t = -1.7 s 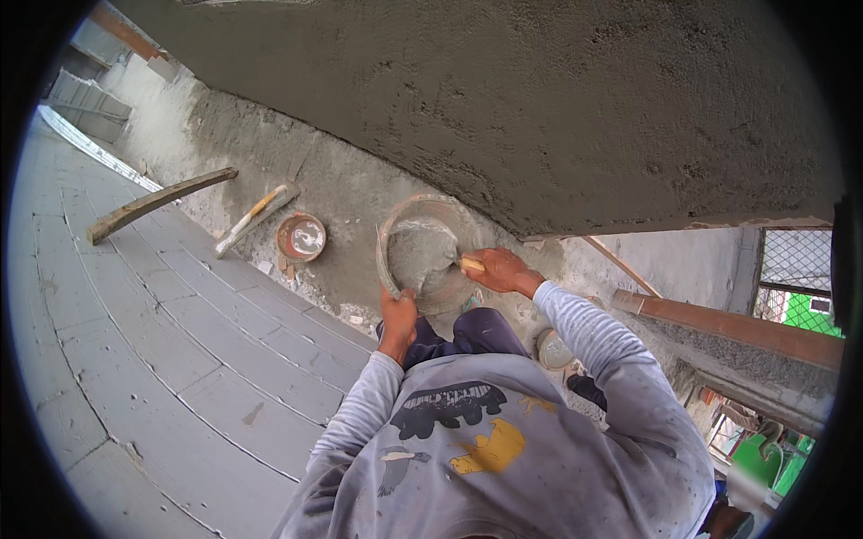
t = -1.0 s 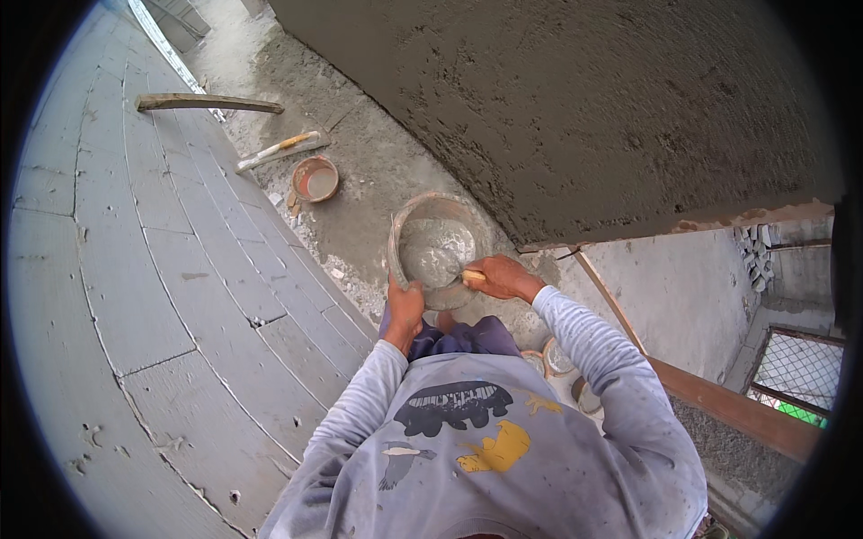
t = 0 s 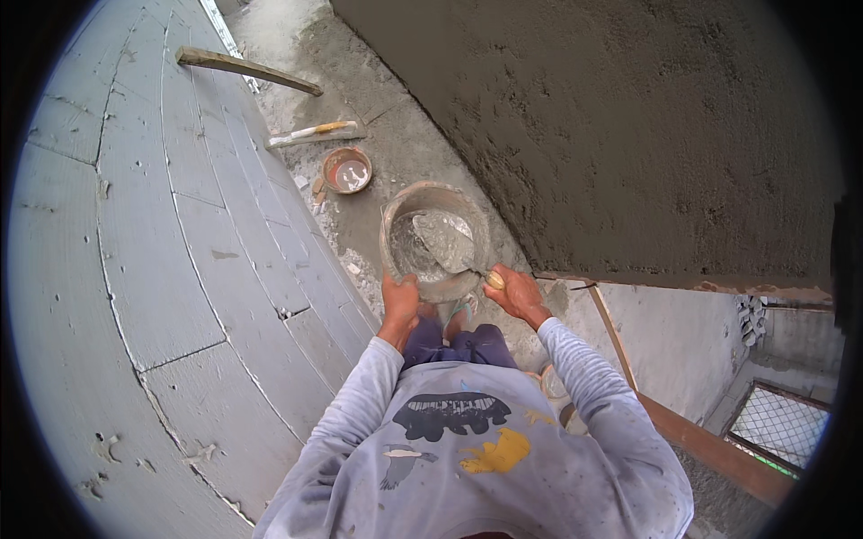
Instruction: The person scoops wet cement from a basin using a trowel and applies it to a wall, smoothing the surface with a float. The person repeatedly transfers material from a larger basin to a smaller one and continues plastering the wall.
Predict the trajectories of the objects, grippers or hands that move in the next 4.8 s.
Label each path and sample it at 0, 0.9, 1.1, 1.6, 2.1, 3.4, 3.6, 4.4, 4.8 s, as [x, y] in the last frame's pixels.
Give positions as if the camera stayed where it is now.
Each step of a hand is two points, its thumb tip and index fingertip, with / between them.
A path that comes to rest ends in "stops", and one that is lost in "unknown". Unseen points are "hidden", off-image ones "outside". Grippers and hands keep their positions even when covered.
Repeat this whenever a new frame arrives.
cement-coated orange bucket: [434, 241] [414, 213] [423, 203] [408, 242] [469, 273] [459, 242] [455, 239] [427, 264] [415, 260]
pointed trowel with wooden handle: [458, 252] [467, 223] [447, 225] [490, 188] [498, 284] [480, 260] [478, 242] [546, 201] [532, 186]
left hand: [414, 278]/[404, 259] [399, 250]/[371, 217] [401, 243]/[382, 214] [400, 280]/[391, 267] [451, 313]/[425, 281] [435, 280]/[411, 242] [429, 276]/[420, 257] [409, 298]/[403, 288] [398, 294]/[392, 283]
right hand: [484, 285]/[492, 274] [495, 243]/[501, 227] [480, 256]/[488, 246] [532, 195]/[540, 195] [525, 299]/[530, 286] [506, 290]/[513, 279] [504, 279]/[514, 270] [562, 222]/[571, 223] [539, 208]/[544, 215]

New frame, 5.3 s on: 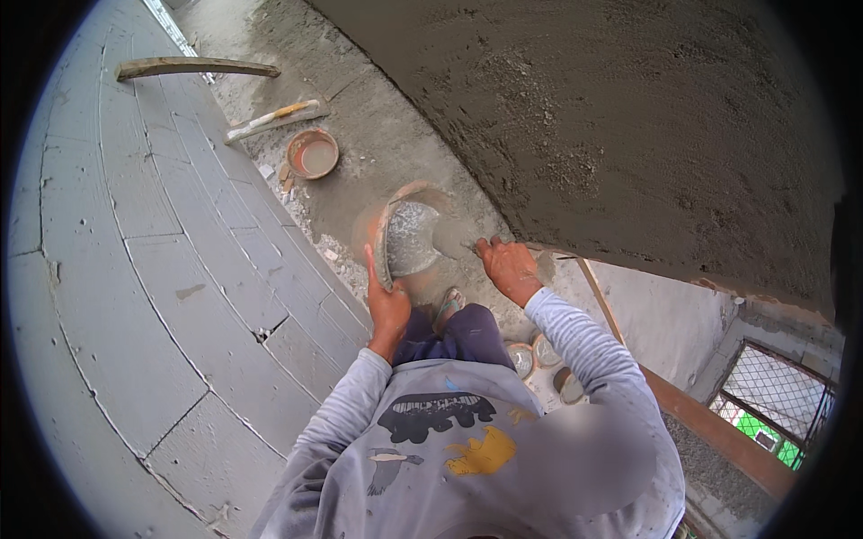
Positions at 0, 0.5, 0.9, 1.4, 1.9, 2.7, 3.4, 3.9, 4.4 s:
cement-coated orange bucket: [414, 243] [391, 229] [374, 253] [378, 186] [325, 189] [325, 136] [311, 177] [320, 142] [330, 165]
pointed trowel with wooden handle: [458, 240] [407, 218] [457, 46] [409, 187] [393, 134] [351, 127] [364, 136] [322, 120] [405, 30]
left hand: [397, 282]/[366, 243] [384, 272]/[373, 257] [372, 295]/[358, 280] [368, 232]/[341, 210] [316, 224]/[309, 216] [310, 178]/[302, 165] [306, 210]/[279, 188] [307, 182]/[299, 171] [326, 206]/[297, 183]
right hand: [487, 263]/[487, 251] [455, 249]/[459, 227] [484, 88]/[498, 76] [451, 209]/[453, 195] [423, 125]/[434, 131] [382, 150]/[389, 137] [404, 136]/[408, 123] [365, 135]/[373, 122] [450, 64]/[464, 46]

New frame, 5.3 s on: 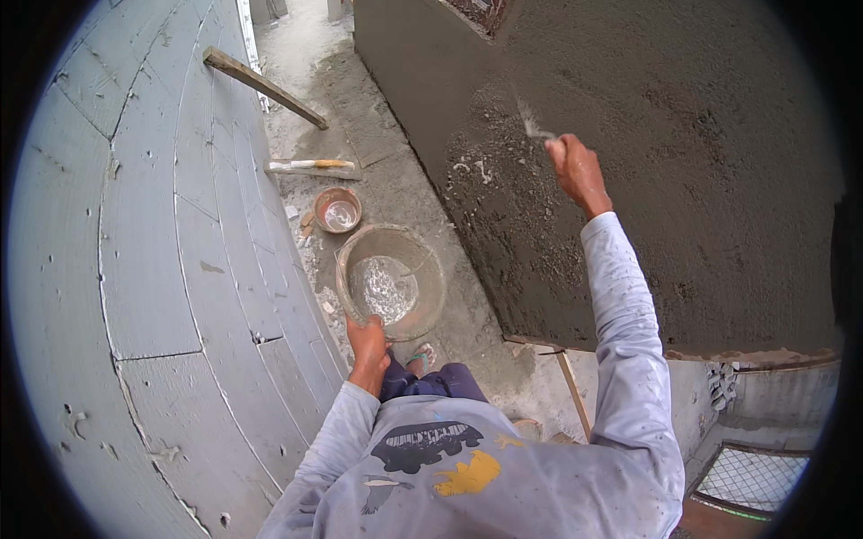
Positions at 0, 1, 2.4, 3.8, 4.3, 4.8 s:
cement-coated orange bucket: [390, 282] [377, 307] [402, 298] [472, 371] [510, 378] [471, 375]
pointed trowel with wooden handle: [529, 124] [429, 240] [572, 208] [715, 347] [527, 392] [561, 422]
left hand: [375, 319]/[359, 300] [366, 339]/[349, 321] [389, 337]/[374, 319] [448, 397]/[439, 374] [472, 411]/[478, 371] [446, 402]/[437, 379]
right hand: [540, 147]/[551, 148] [467, 246]/[466, 244] [650, 267]/[622, 244] [744, 388]/[743, 367] [544, 423]/[552, 412] [598, 444]/[598, 434]

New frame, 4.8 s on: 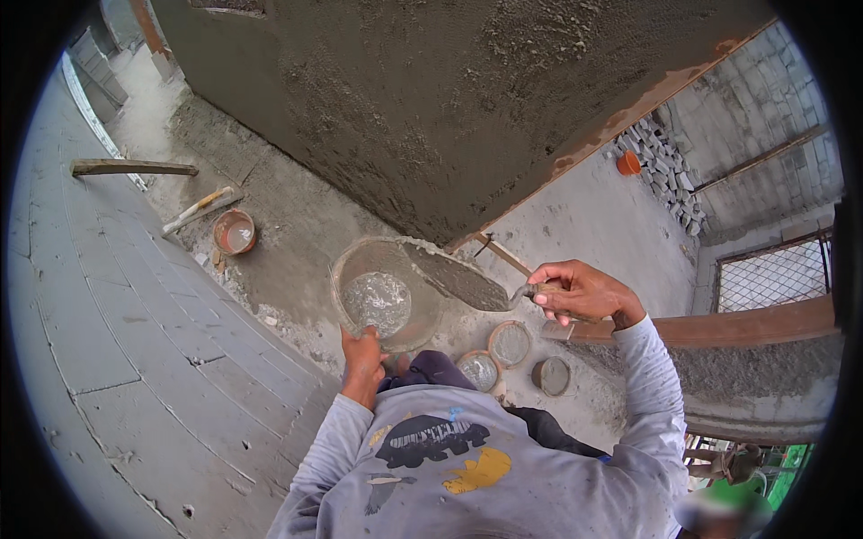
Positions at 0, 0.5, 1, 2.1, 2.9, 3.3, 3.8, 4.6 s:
cement-coated orange bucket: [387, 292] [415, 280] [410, 287] [404, 295] [407, 294] [371, 319] [389, 312] [350, 325]
pointed trowel with wooden handle: [479, 287] [473, 289] [494, 293] [497, 264] [430, 294] [422, 316] [452, 282] [447, 213]
left hand: [374, 329]/[359, 312] [400, 326]/[370, 282] [394, 323]/[379, 304] [394, 338]/[375, 318] [393, 341]/[362, 304] [370, 357]/[353, 347] [387, 347]/[351, 323] [353, 359]/[328, 348]
right hand: [534, 292]/[535, 284] [508, 311]/[508, 292] [554, 309]/[553, 289] [567, 275]/[555, 262] [470, 322]/[471, 308] [468, 322]/[470, 311] [503, 288]/[501, 270] [472, 225]/[482, 212]

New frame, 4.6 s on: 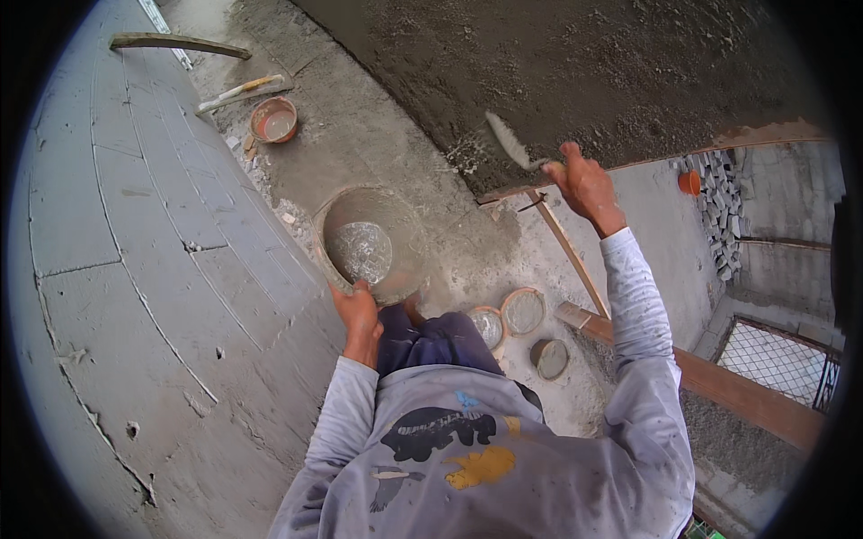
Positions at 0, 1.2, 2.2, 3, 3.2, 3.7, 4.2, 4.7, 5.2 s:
cement-coated orange bucket: [369, 245] [363, 267] [379, 253] [419, 196] [397, 189] [310, 211] [296, 154] [288, 106] [264, 203]
pointed trowel with wooden handle: [516, 151] [497, 171] [432, 243] [469, 210] [419, 222] [341, 173] [362, 124] [300, 118] [355, 16]
left hand: [364, 284]/[339, 266] [356, 303]/[339, 289] [368, 291]/[356, 280] [420, 265]/[395, 204] [384, 241]/[357, 188] [307, 249]/[297, 240] [301, 194]/[267, 162] [264, 158]/[245, 132] [257, 237]/[248, 231]
right hand: [542, 173]/[554, 163] [504, 185]/[517, 182] [486, 261]/[484, 246] [479, 229]/[479, 216] [446, 242]/[448, 225] [385, 165]/[393, 158] [407, 132]/[400, 114] [334, 136]/[338, 120] [372, 35]/[386, 29]

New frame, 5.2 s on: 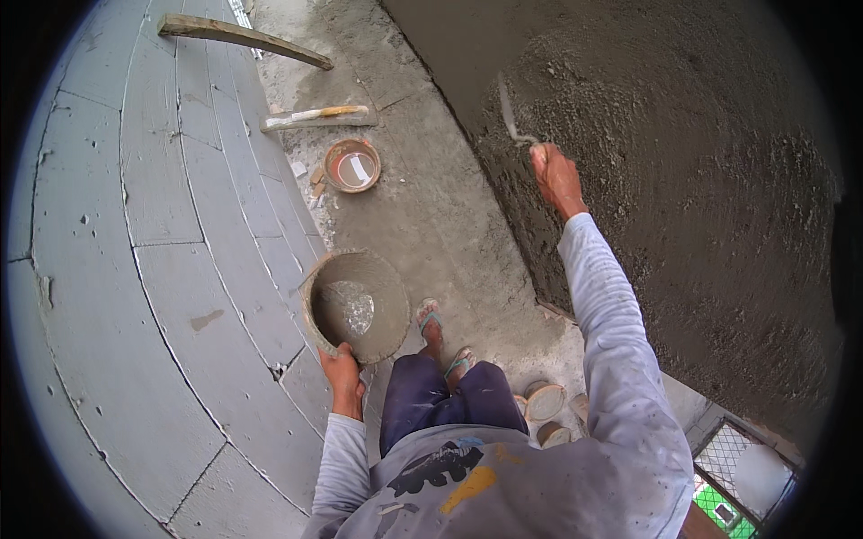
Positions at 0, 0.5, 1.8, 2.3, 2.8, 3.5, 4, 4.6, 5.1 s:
cement-coated orange bucket: [356, 306] [433, 283] [527, 355] [538, 359] [540, 366] stops
pointed trowel with wooden handle: [511, 124] [526, 386] [530, 411] [523, 404] [537, 420] [523, 411] [532, 406] [532, 388] [532, 382]
left hand: [347, 347]/[333, 330] [399, 298]/[399, 274] [523, 353]/[530, 339] [533, 355]/[540, 344] [534, 361]/[549, 348] [533, 360]/[550, 347] [534, 363]/[549, 348] stops
right hand: [526, 163]/[540, 157] [520, 405]/[530, 403] [521, 412]/[520, 415] [513, 411]/[512, 410] [523, 429]/[527, 430] [516, 417]/[514, 415] [519, 409]/[521, 411] [525, 393]/[520, 389] [518, 395]/[522, 397]

